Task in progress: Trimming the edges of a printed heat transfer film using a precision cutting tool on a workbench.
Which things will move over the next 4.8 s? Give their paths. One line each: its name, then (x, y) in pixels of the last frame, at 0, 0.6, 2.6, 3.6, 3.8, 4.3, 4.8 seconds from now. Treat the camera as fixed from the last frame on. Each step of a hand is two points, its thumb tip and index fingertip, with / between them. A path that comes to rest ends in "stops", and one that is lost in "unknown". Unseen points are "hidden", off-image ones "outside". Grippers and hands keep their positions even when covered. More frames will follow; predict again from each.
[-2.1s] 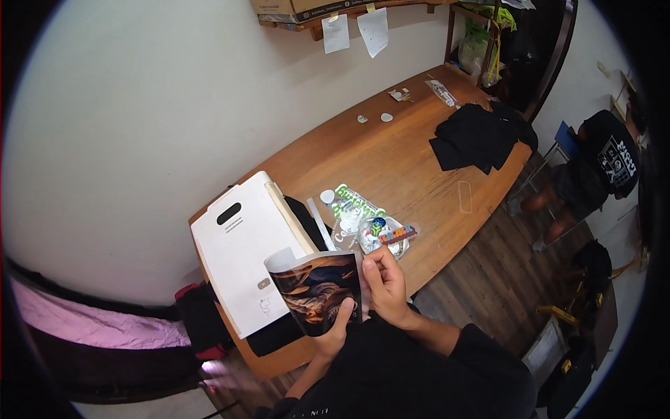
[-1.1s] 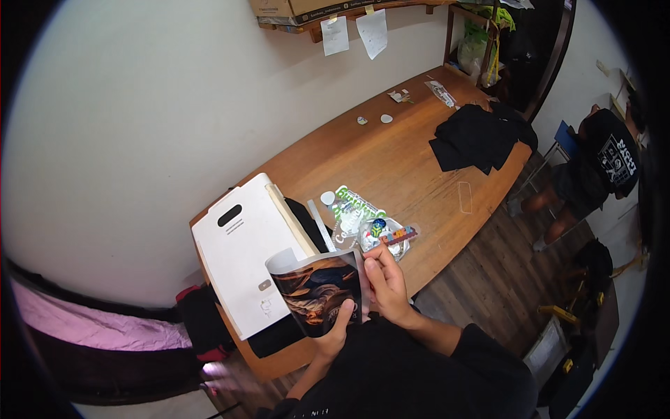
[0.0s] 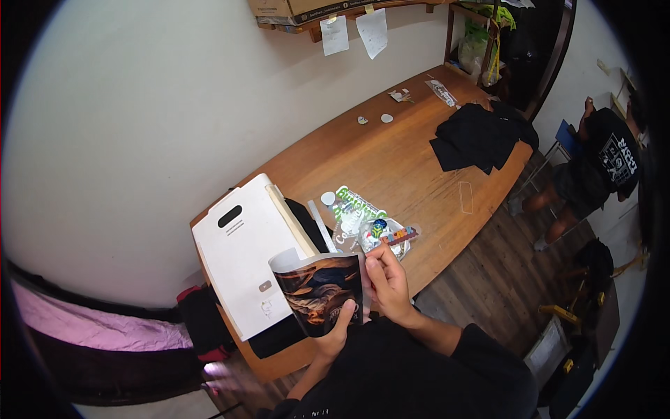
small red-handled snips: (370, 279) (372, 282) (375, 285) (376, 287) (376, 287) (374, 285) (385, 280)
right hand: (365, 259)/(362, 260) (367, 260)/(363, 262) (371, 261)/(366, 264) (371, 262)/(366, 265) (371, 261)/(367, 265) (369, 261)/(367, 267) (386, 258)/(372, 262)

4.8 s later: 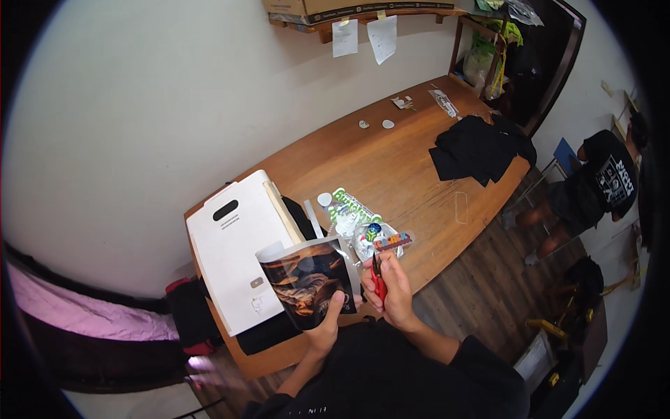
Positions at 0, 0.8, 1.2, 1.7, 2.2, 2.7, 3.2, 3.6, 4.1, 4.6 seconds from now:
dark printed heat transfer film: (309, 282) (311, 266) (300, 264) (301, 276) (301, 284) (298, 287) stops
small red-handled snips: (379, 282) (384, 282) (381, 278) (362, 296) stops
left hand: (336, 293)/(327, 281) (345, 274)/(326, 264) (341, 275)/(320, 263) (340, 279)/(321, 270) (343, 288)/(324, 278) (342, 294)/(324, 284) (339, 290)/(323, 282) stops
right hand: (381, 260)/(366, 263) (364, 276)/(368, 266) (361, 273)/(363, 265) (362, 285)/(358, 277) (364, 287)/(359, 283) (360, 287)/(356, 285) stops

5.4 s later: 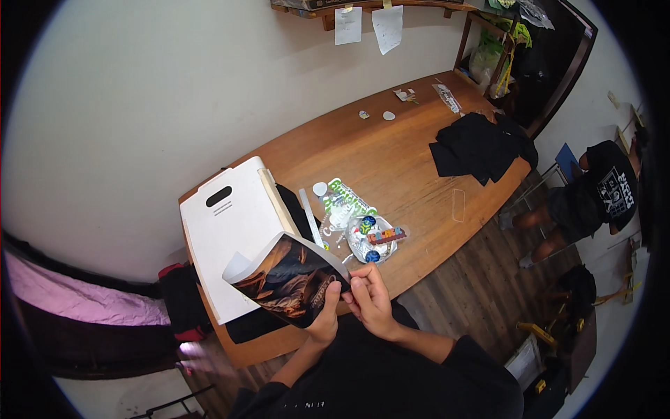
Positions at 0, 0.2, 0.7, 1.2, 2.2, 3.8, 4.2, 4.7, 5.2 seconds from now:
dark printed heat transfer film: (289, 279) (289, 279) (289, 276) (291, 276) hidden (304, 273) stops

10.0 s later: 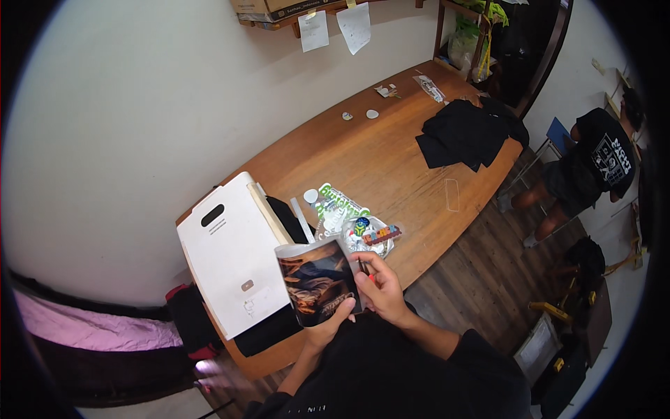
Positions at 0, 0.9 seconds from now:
dark printed heat transfer film: (317, 282) (351, 301)
left hand: (346, 301)/(333, 284) (337, 290)/(333, 288)
right hand: (352, 273)/(346, 256) (353, 285)/(345, 275)

